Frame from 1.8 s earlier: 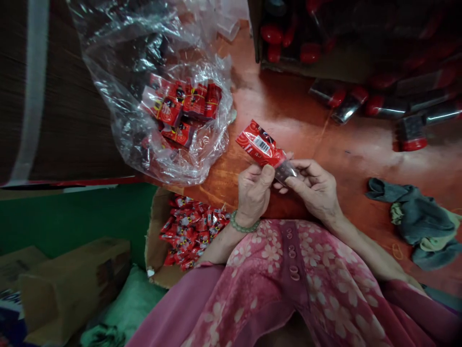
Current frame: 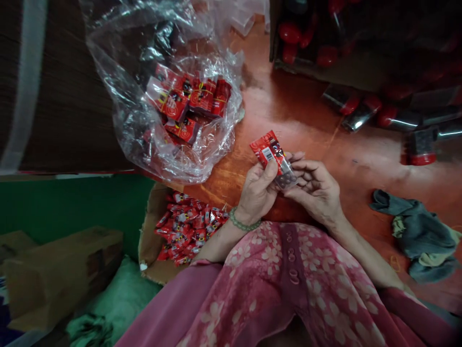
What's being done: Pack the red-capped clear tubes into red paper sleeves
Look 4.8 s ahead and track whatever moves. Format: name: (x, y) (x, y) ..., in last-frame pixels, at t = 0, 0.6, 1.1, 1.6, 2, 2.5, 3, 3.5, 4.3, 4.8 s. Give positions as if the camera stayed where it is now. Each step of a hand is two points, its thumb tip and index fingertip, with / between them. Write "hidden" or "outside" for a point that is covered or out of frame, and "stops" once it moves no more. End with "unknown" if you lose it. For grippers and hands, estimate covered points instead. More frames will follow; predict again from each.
red-capped clear tube: (282, 173) (289, 179) (283, 181) (159, 235) hidden hidden hidden hidden hidden hidden
red printed sleeve: (270, 155) (282, 167) (280, 175) (160, 233) hidden hidden hidden hidden hidden hidden
red-capped clear tube: (448, 130) (448, 130) (448, 130) (448, 130) (448, 130) (448, 130) (398, 126) (413, 123) (331, 195) (337, 198)
red printed sleeve: hidden hidden hidden hidden (278, 169) (282, 164) (283, 165) (285, 167) (302, 196) (301, 195)
red-capped clear tube: (420, 147) (420, 147) (420, 147) (420, 147) (420, 147) (427, 149) (363, 154) (367, 165) stops
left hand: (280, 158)/(291, 159) (299, 180)/(311, 182) (293, 190)/(311, 189) (176, 236)/(157, 219) (283, 196)/(290, 179) (285, 182)/(289, 180) (284, 178)/(293, 176) (289, 174)/(289, 177) (307, 197)/(302, 194) (308, 201)/(302, 196)
right hand: (284, 191)/(293, 167) (287, 195)/(293, 183) (284, 203)/(292, 193) (291, 189)/(286, 172) (288, 186)/(282, 179) (409, 145)/(407, 134) (382, 129)/(399, 110) (384, 134)/(393, 121) (321, 202)/(307, 188) (328, 208)/(310, 194)

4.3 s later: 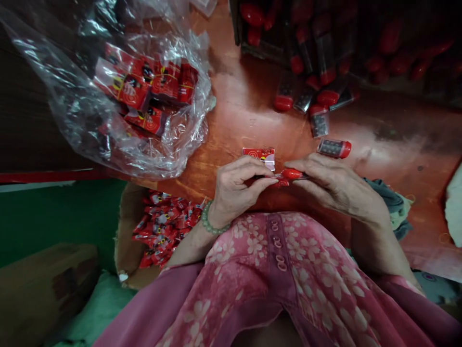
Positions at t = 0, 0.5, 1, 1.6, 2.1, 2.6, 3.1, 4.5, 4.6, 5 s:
red-capped clear tube: (300, 175) (305, 177) (297, 183) (294, 183) (298, 190) (300, 201) (306, 195) (262, 167) (262, 168) (260, 164)
red printed sleeve: (275, 179) (275, 179) (273, 182) (271, 185) (277, 190) (281, 199) (277, 189) (233, 150) (235, 149) (238, 142)
left hand: (280, 180)/(275, 177) (282, 184)/(276, 180) (283, 188)/(281, 184) (287, 191)/(285, 186) (291, 193)/(286, 190) (294, 201)/(283, 207) (285, 216)/(272, 169) (260, 162)/(262, 159) (260, 161)/(261, 158) (259, 158)/(263, 165)
right hand: (293, 183)/(280, 172) (298, 187)/(282, 177) (293, 187)/(280, 185) (291, 190)/(292, 190) (290, 199)/(291, 194) (290, 210)/(292, 199) (295, 208)/(299, 188) (262, 176)/(260, 166) (262, 176)/(260, 165) (264, 171)/(261, 150)

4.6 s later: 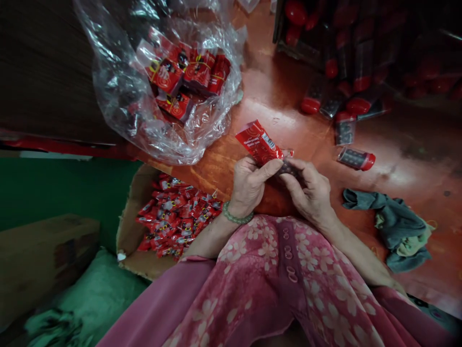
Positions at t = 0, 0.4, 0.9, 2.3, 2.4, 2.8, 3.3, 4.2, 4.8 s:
red-capped clear tube: (284, 166) (282, 162) (282, 159) (273, 157) (270, 157) (282, 154) (276, 156) hidden hidden
red printed sleeve: (259, 143) (263, 136) (264, 139) (261, 144) (260, 143) (271, 146) (271, 151) hidden hidden
left hand: (285, 158)/(283, 157) (285, 154)/(283, 164) (284, 152)/(281, 154) (272, 144)/(278, 155) (271, 143)/(276, 153) (290, 151)/(291, 160) (286, 149)/(295, 144) unknown
right hand: (280, 175)/(279, 164) (284, 169)/(282, 149) (282, 169)/(283, 148) (268, 176)/(282, 149) (270, 174)/(281, 151) (283, 164)/(288, 153) (285, 165)/(290, 159) (280, 178)/(278, 162) (286, 171)/(277, 169)

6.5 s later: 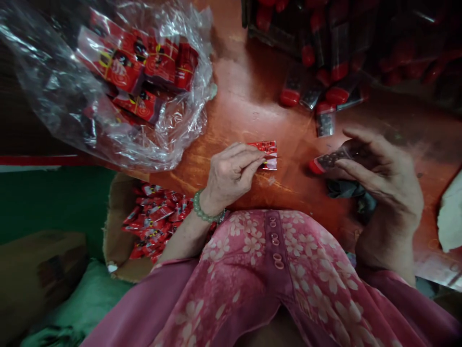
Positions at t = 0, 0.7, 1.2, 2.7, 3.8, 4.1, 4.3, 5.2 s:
red-capped clear tube: hidden (306, 167) (295, 176) (278, 160) (270, 151) (267, 155) (267, 155) (118, 206)
red printed sleeve: (260, 154) (266, 173) (265, 178) (246, 138) (246, 133) (251, 135) (262, 146) (123, 206)
left hand: (262, 159)/(266, 160) (277, 179)/(269, 178) (279, 184)/(275, 179) (265, 158)/(262, 163) (267, 144)/(276, 147) (271, 147)/(275, 153) (280, 158)/(279, 163) (154, 211)/(142, 199)

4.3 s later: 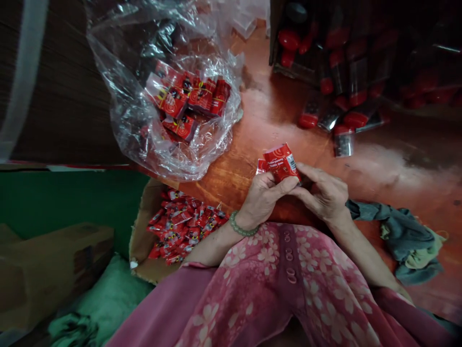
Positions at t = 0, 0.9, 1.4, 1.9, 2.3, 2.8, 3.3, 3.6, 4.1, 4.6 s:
red-capped clear tube: (287, 173) (156, 209) hidden hidden hidden hidden hidden hidden hidden hidden
red printed sleeve: (282, 164) (159, 209) hidden hidden hidden hidden hidden hidden hidden hidden
red-capped clear tube: (365, 120) (365, 120) (365, 120) (365, 120) (365, 120) (374, 121) (368, 161) (345, 180) (320, 187) (317, 191)
red printed sleeve: hidden hidden (277, 171) (281, 167) (277, 163) (280, 168) (283, 168) (287, 178) (286, 186) (285, 191)
left hand: (299, 178)/(297, 181) (182, 216)/(174, 204) (271, 196)/(273, 176) (275, 181)/(281, 171) (275, 176)/(282, 170) (279, 174)/(280, 172) (283, 172)/(278, 175) (291, 186)/(284, 184) (292, 191)/(285, 189) (292, 193)/(289, 194)
right hand: (285, 191)/(287, 166) (281, 191)/(281, 168) (288, 184)/(278, 175) (288, 179)/(282, 178) (286, 181)/(280, 178) (373, 135)/(360, 117) (347, 165)/(350, 156) (333, 187)/(340, 172) (314, 195)/(312, 187) (311, 197)/(307, 191)

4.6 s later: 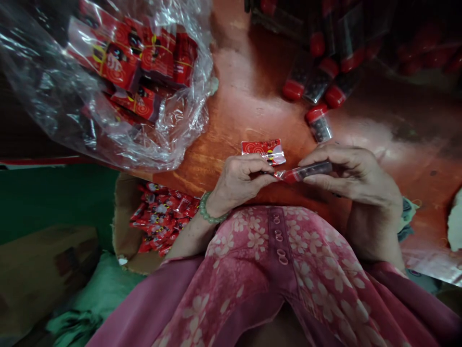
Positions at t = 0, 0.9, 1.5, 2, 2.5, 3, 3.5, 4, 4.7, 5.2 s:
red-capped clear tube: (308, 173) (302, 165) (304, 173) (308, 191) (307, 190) (313, 179) (296, 163) (289, 159) (282, 159) (290, 157)
red printed sleeve: (273, 175) (272, 172) (276, 178) (280, 192) (281, 189) (284, 175) (278, 129) (273, 127) (265, 125) (274, 130)
left hand: (281, 177)/(277, 178) (289, 174)/(290, 176) (295, 182)/(290, 183) (303, 205)/(292, 198) (304, 203)/(294, 196) (304, 187)/(294, 173) (292, 156)/(291, 160) unknown
right hand: (301, 180)/(296, 173) (296, 174)/(292, 167) (297, 179)/(295, 171) (303, 198)/(298, 182) (307, 190)/(299, 177) (317, 174)/(310, 166) (299, 168)/(292, 155) (288, 170)/(285, 159) (281, 170)/(280, 152) (288, 169)/(293, 159)

